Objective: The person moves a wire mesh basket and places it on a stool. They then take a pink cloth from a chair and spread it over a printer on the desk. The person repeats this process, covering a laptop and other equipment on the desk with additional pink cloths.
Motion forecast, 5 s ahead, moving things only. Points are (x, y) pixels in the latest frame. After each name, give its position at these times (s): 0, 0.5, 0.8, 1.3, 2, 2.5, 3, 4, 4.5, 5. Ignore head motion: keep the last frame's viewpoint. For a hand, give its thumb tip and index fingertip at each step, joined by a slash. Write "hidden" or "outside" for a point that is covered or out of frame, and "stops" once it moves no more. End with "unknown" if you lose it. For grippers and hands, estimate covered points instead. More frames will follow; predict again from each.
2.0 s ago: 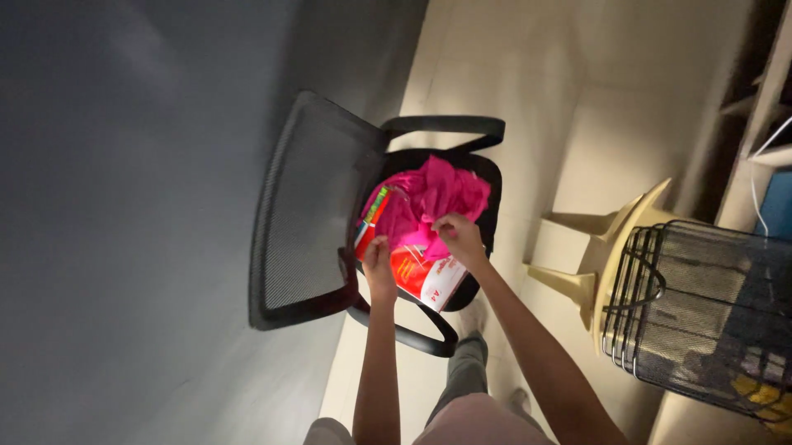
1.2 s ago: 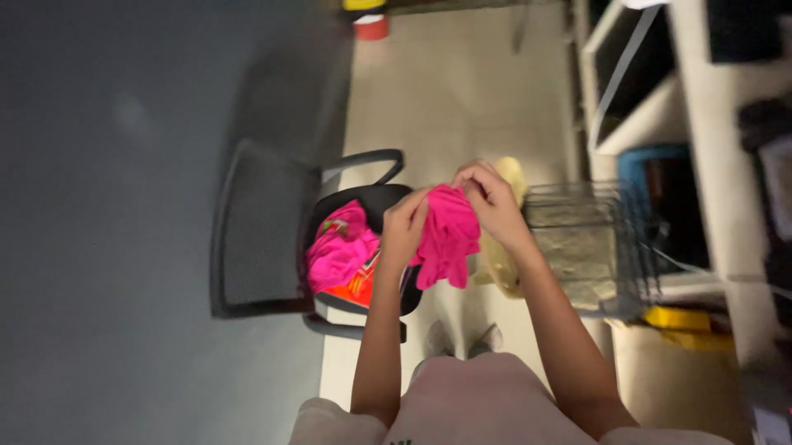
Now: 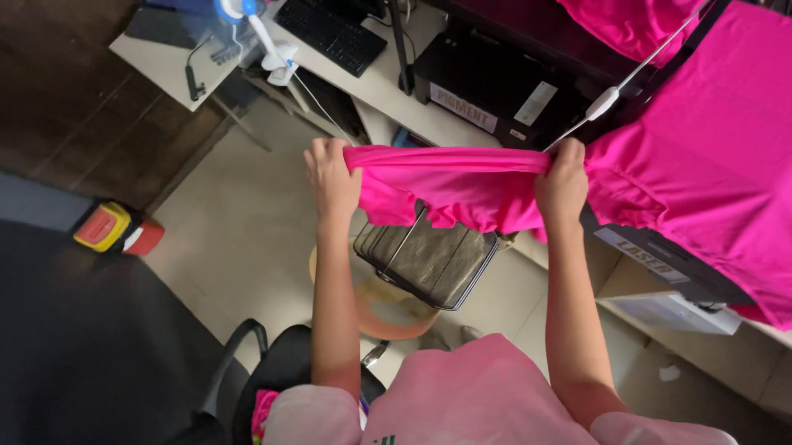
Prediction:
pink cloth: (448, 185) (435, 175) (451, 172) (433, 169) (436, 157) (459, 143) (480, 125) (480, 120) (484, 120) (463, 117)
left hand: (357, 165)/(348, 146) (340, 116)/(345, 114) (440, 184)/(402, 131) (412, 147)/(419, 130) (384, 118)/(382, 97) (391, 99)/(405, 99) (424, 65)/(421, 53) (431, 74)/(410, 56) (493, 124)/(500, 109) (523, 161)/(542, 134)
right hand: (550, 166)/(555, 151) (524, 164)/(520, 155) (486, 144)/(474, 157) (441, 157)/(444, 147) (526, 163)/(535, 162) (535, 131)/(530, 121) (590, 111)/(584, 106) (475, 128)/(488, 104) (513, 165)/(527, 156) (542, 190)/(562, 176)

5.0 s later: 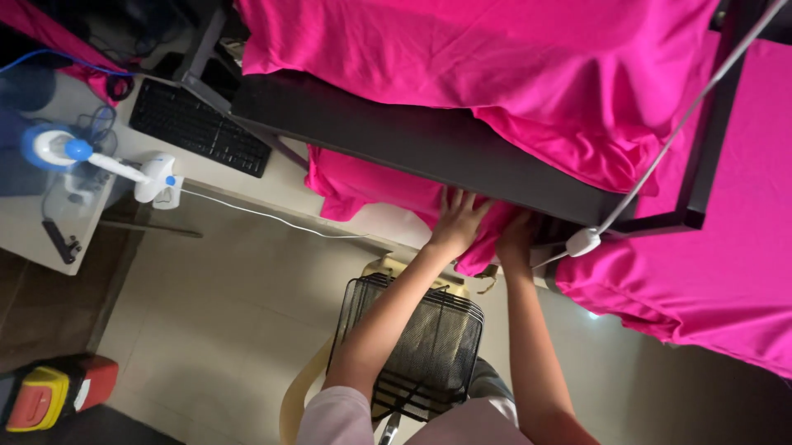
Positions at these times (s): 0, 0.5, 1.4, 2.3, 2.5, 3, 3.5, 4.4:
pink cloth: (408, 194) (403, 186) (433, 139) stops
left hand: (484, 226)/(494, 195) (482, 222)/(485, 195) (383, 92)/(383, 77) (408, 144)/(401, 127) (433, 191)/(427, 173) (470, 257)/(469, 228) (606, 346)/(626, 313) outside
right hand: (510, 244)/(524, 225) (486, 217)/(501, 187) (392, 96)/(391, 72) (413, 148)/(405, 123) (436, 196)/(432, 173) (479, 262)/(481, 230) (618, 357)/(647, 326) outside

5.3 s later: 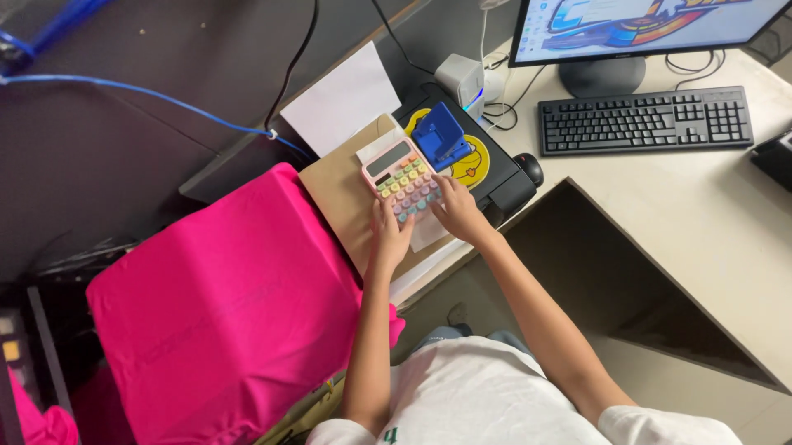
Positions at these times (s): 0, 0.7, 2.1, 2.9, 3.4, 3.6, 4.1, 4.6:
pink calculator: (402, 179) (407, 204) (657, 217) (681, 205) stops
blue hole punch: (442, 136) (442, 136) (442, 136) (442, 136) (442, 136) (464, 141) (513, 149) (593, 184)
left hand: (413, 218)/(392, 193) (380, 219)/(378, 207) (638, 204)/(642, 190) (644, 192)/(643, 175) (524, 156)/(520, 137) (490, 171)/(484, 154) (523, 176)/(513, 149) (603, 205)/(600, 190)
right hand: (432, 205)/(434, 176) (441, 190)/(434, 176) (676, 231)/(670, 231) (666, 178)/(669, 166) (520, 144)/(517, 128) (486, 139)/(493, 139) (546, 149)/(547, 161) (635, 183)/(631, 190)

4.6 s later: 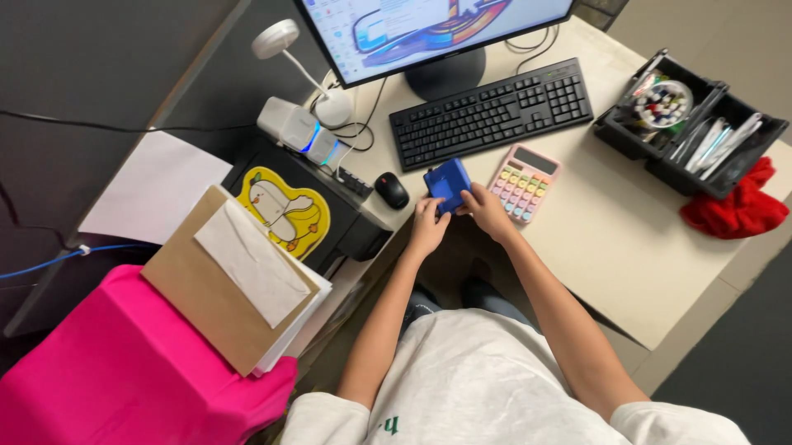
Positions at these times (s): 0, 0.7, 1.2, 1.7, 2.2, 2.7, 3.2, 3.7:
blue hole punch: (448, 184) (468, 182) (467, 176) (479, 174) stops
stack of envelopes and papers: (235, 279) (235, 279) (235, 279) (235, 279) (235, 279) (245, 293) (252, 296) (260, 301)
left hand: (449, 213)/(443, 198) (494, 200)/(486, 190) (491, 196)/(492, 187) (396, 211)/(382, 192) (252, 315)/(220, 314) (242, 344)/(205, 355) (248, 339)/(210, 354) (252, 343)/(219, 351)
right hand: (463, 191)/(464, 196) (492, 170)/(489, 163) (494, 175)/(492, 149) (384, 201)/(373, 188) (293, 273)/(279, 250) (280, 268)/(291, 250) (274, 273)/(298, 258) (273, 282)/(293, 266)

